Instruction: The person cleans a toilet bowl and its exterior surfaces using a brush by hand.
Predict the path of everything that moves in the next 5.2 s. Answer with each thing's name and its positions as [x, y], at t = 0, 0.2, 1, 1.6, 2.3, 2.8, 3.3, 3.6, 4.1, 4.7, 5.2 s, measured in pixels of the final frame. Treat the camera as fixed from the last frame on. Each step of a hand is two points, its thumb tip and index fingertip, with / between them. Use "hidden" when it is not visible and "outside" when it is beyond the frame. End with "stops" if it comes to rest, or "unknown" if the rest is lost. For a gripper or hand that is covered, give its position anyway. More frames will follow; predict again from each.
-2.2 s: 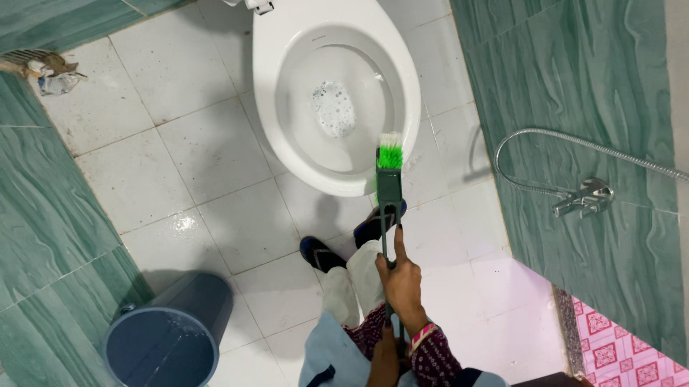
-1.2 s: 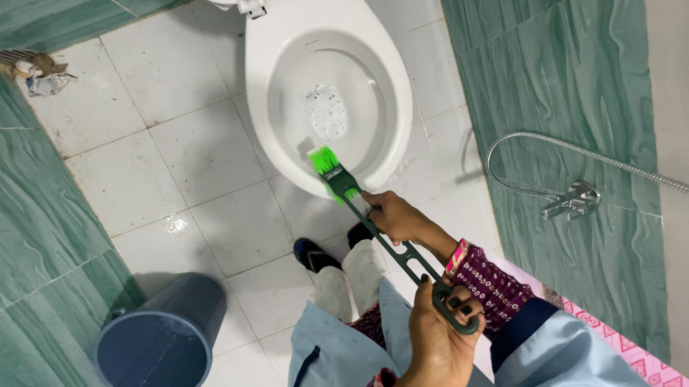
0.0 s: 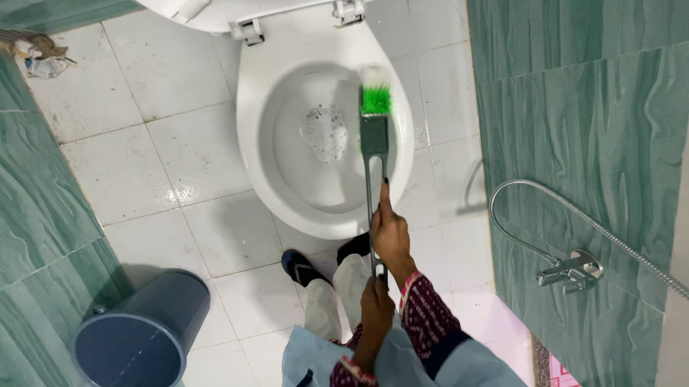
green long-handled toilet brush: [376, 174] [378, 144] [325, 116] [304, 64] [254, 106] [196, 82] [172, 78] [223, 32] [212, 41] [133, 18] outside
left hand: [379, 280]/[387, 287] [380, 262]/[386, 273] [306, 233]/[316, 243] [272, 190]/[281, 201] [230, 227]/[241, 236] [152, 211]/[158, 207] [115, 215]/[129, 190] [131, 173]/[139, 142] [127, 187]/[141, 162] [59, 200]/[93, 162] [81, 212]/[76, 187]
right hand: [377, 212]/[388, 181] [382, 190]/[392, 158] [320, 151]/[335, 117] [294, 105]/[310, 67] [248, 141]/[261, 105] [193, 117]/[209, 79] [153, 111]/[194, 79] [194, 66]/[250, 39] [181, 68]/[240, 41] [110, 32]/[174, 11] outside

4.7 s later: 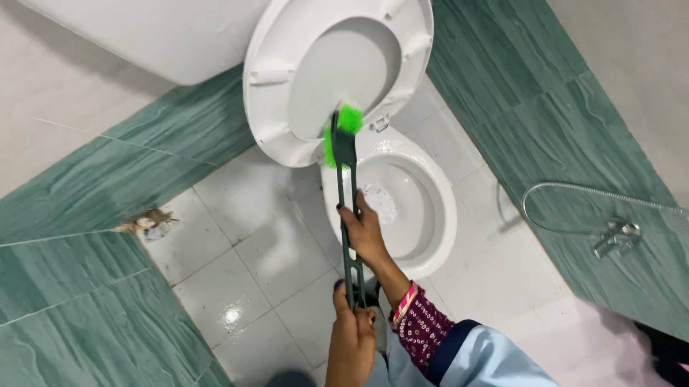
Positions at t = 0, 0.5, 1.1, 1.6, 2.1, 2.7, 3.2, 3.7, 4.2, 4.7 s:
green long-handled toilet brush: [348, 196] [278, 208] [241, 195] [209, 216] [209, 232] [218, 220] [229, 213] [222, 216] [235, 185] [317, 89]
left hand: [358, 310]/[350, 284] [324, 331]/[309, 318] [237, 336]/[237, 332] [204, 343]/[204, 341] [199, 360]/[197, 344] [189, 362]/[193, 353] [192, 355]/[195, 347] [191, 360]/[193, 353] [191, 340]/[194, 328] [240, 248]/[245, 242]
right hand: [342, 208]/[357, 182] [279, 273]/[293, 227] [193, 264]/[236, 224] [166, 268]/[207, 237] [171, 280]/[199, 251] [190, 260]/[217, 237] [208, 257]/[231, 232] [200, 256]/[222, 231] [212, 228]/[236, 199] [290, 123]/[311, 107]

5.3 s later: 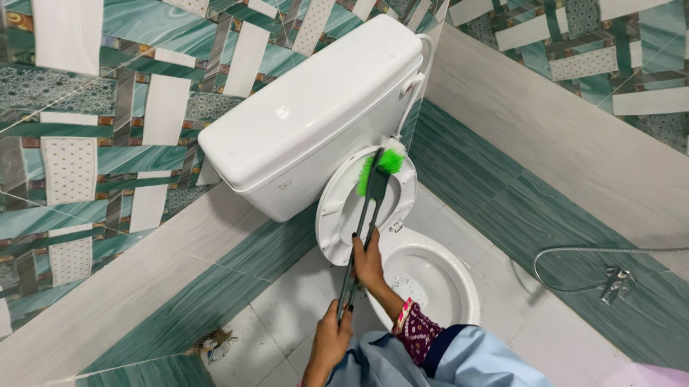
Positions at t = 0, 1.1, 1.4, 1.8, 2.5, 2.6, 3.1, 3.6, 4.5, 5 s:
green long-handled toilet brush: [365, 224] [401, 213] [410, 209] [430, 207] [381, 241] [365, 268] [375, 264] [380, 263] [391, 245] [408, 218]
left hand: [350, 309]/[349, 308] [449, 321]/[446, 309] [444, 313]/[444, 303] [452, 323]/[450, 313] [460, 358]/[463, 344] [460, 354]/[467, 353] [456, 347]/[458, 339] [454, 352]/[456, 346] [446, 348]/[439, 342] [412, 311]/[415, 310]
right hand: [355, 240]/[369, 227] [403, 235]/[403, 208] [412, 231]/[418, 206] [429, 225]/[430, 202] [395, 270]/[391, 238] [388, 290]/[380, 258] [386, 290]/[383, 257] [386, 295]/[388, 259] [396, 272]/[401, 239] [405, 224]/[398, 224]

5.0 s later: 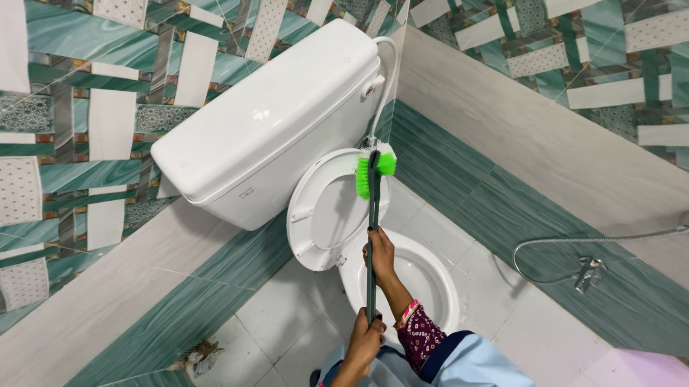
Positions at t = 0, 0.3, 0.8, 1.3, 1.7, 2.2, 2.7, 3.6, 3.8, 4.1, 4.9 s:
green long-handled toilet brush: [374, 224] [370, 207] [375, 220] [378, 233] [377, 239] [284, 205] [279, 197] [228, 244] [221, 250] [209, 268] [256, 221]
left hand: [380, 317]/[383, 315] [370, 308]/[373, 319] [373, 311]/[375, 322] [371, 311]/[370, 322] [369, 315]/[371, 328] [352, 319]/[369, 340] [357, 318]/[365, 326] [339, 322]/[362, 331] [331, 323]/[358, 338] [312, 324]/[339, 349] [331, 330]/[345, 325]
right hand: [371, 229]/[365, 229] [365, 228]/[369, 214] [375, 236]/[370, 233] [374, 239]/[368, 238] [371, 245]/[366, 244] [296, 255]/[308, 202] [276, 222]/[282, 171] [220, 281]/[207, 226] [221, 286]/[206, 230] [219, 304]/[201, 254] [261, 256]/[263, 206]

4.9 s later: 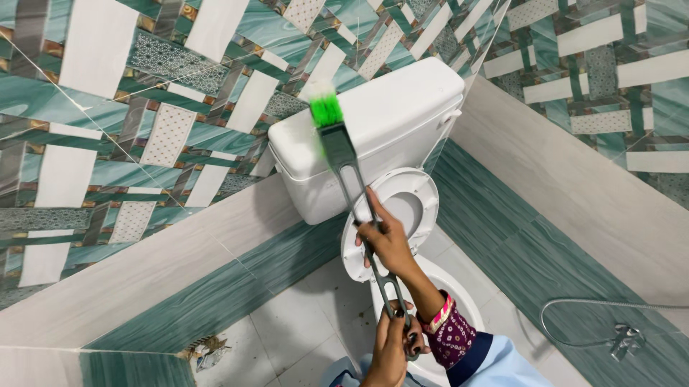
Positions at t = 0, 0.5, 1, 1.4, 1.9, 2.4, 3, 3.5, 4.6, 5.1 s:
green long-handled toilet brush: [357, 199] [417, 186] [461, 169] [417, 165] [393, 178] [471, 128] [491, 117] [503, 99] [455, 185] [464, 183]
left hand: [399, 310]/[410, 310] [427, 298]/[426, 286] [448, 261]/[450, 255] [456, 190]/[441, 186] [450, 178]/[432, 191] [507, 153]/[487, 159] [515, 137]/[495, 142] [520, 130]/[508, 127] [454, 222]/[453, 216] [463, 242]/[464, 228]
right hand: [363, 226]/[370, 187] [445, 260]/[417, 235] [448, 228]/[457, 222] [461, 232]/[462, 234] [483, 203]/[478, 220] [497, 172]/[491, 184] [517, 144]/[509, 165] [512, 132]/[506, 149] [475, 211]/[459, 219] [497, 261]/[482, 265]

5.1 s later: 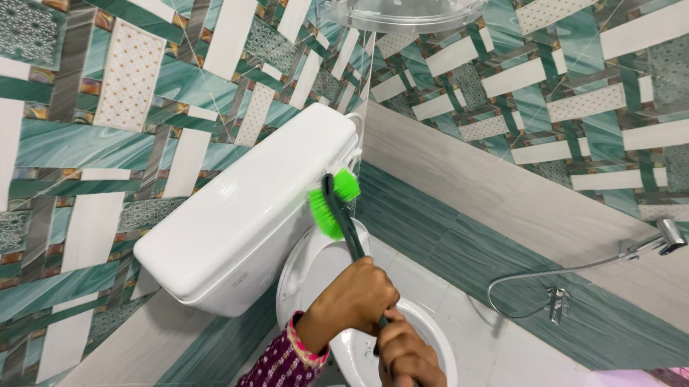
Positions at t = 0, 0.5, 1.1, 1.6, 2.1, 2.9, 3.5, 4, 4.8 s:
green long-handled toilet brush: [361, 263] [374, 274] [373, 311] outside outside [300, 308] [291, 265] [315, 260] [288, 234]
left hand: [381, 325]/[377, 310] [397, 310]/[388, 301] [399, 335]/[391, 333] outside outside outside [241, 380]/[257, 363] [277, 350]/[284, 340] [294, 356]/[312, 340]
right hand: [407, 379]/[399, 371] [405, 379]/[395, 363] outside outside outside outside/[297, 379] [260, 355]/[277, 325] [296, 323]/[303, 303] [295, 331]/[307, 295]

